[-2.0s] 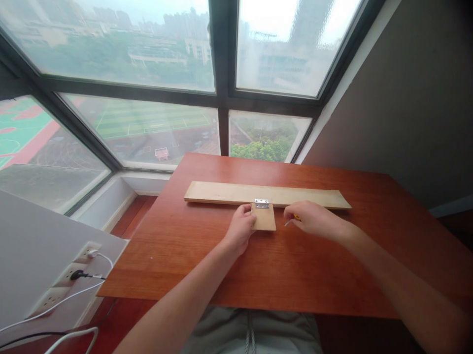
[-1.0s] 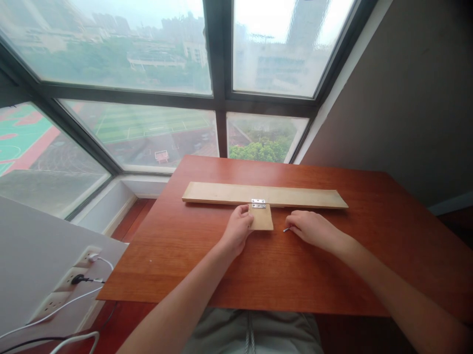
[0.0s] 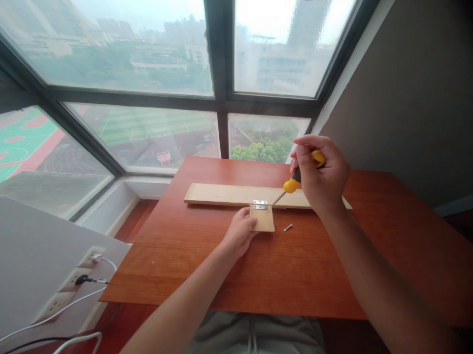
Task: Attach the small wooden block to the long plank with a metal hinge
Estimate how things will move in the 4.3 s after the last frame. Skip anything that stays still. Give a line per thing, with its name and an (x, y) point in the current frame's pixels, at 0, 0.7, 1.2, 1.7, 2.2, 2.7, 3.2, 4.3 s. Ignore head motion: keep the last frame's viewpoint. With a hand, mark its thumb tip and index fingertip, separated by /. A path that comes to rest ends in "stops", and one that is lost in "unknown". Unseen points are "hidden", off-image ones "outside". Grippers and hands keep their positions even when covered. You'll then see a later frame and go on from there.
yellow and black screwdriver: (296, 181) (286, 183) (282, 186) (277, 179) (276, 182) (280, 181) stops
right hand: (304, 148)/(294, 144) (293, 155)/(288, 148) (281, 162)/(277, 153) (278, 173)/(270, 162) (278, 180)/(268, 167) (284, 174)/(277, 160) (277, 172)/(276, 161) (285, 178)/(278, 167)

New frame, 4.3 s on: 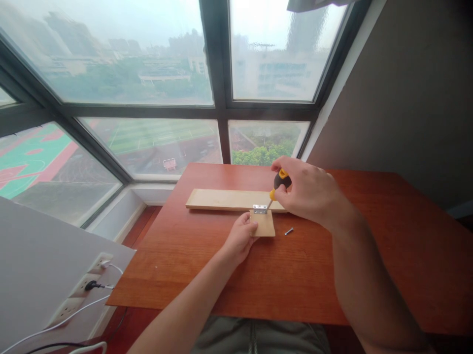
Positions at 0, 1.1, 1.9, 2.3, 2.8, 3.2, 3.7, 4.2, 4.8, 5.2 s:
right hand: (281, 182)/(274, 171) (275, 178)/(272, 168) (272, 176)/(274, 160) (272, 182)/(271, 171) (277, 180)/(280, 179) (274, 183)/(274, 170) (275, 183)/(274, 169) (276, 182)/(276, 174) (277, 177)/(279, 175) (275, 176)/(279, 173)

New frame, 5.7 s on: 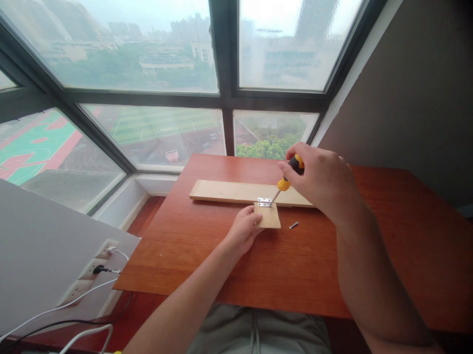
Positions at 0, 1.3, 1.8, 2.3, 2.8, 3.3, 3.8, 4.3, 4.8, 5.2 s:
right hand: (286, 166)/(288, 161) (288, 174)/(283, 161) (290, 176)/(285, 163) (290, 174)/(285, 162) (291, 173)/(287, 158) (287, 170)/(277, 155) (288, 161)/(286, 157) (289, 167)/(285, 151) (294, 167)/(287, 152) (288, 166)/(287, 157)

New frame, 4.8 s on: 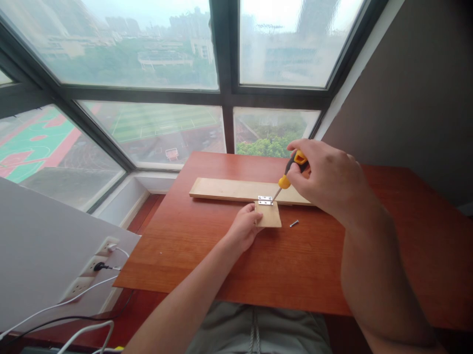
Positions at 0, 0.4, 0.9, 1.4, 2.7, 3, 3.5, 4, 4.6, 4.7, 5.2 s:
right hand: (295, 165)/(288, 150) (289, 164)/(288, 154) (289, 167)/(286, 153) (289, 175)/(280, 154) (283, 167)/(284, 150) (291, 171)/(281, 152) (292, 170)/(284, 156) (292, 172)/(281, 154) (289, 168)/(287, 149) stops

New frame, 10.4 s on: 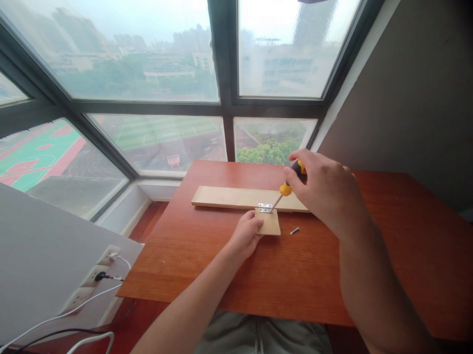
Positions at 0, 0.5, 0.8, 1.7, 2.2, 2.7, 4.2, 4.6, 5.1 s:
right hand: (292, 170)/(290, 162) (289, 175)/(288, 165) (287, 173)/(287, 166) (285, 176)/(286, 168) (289, 182)/(283, 167) (288, 173)/(287, 169) (293, 181)/(289, 164) (290, 176)/(283, 160) (289, 178)/(285, 160)

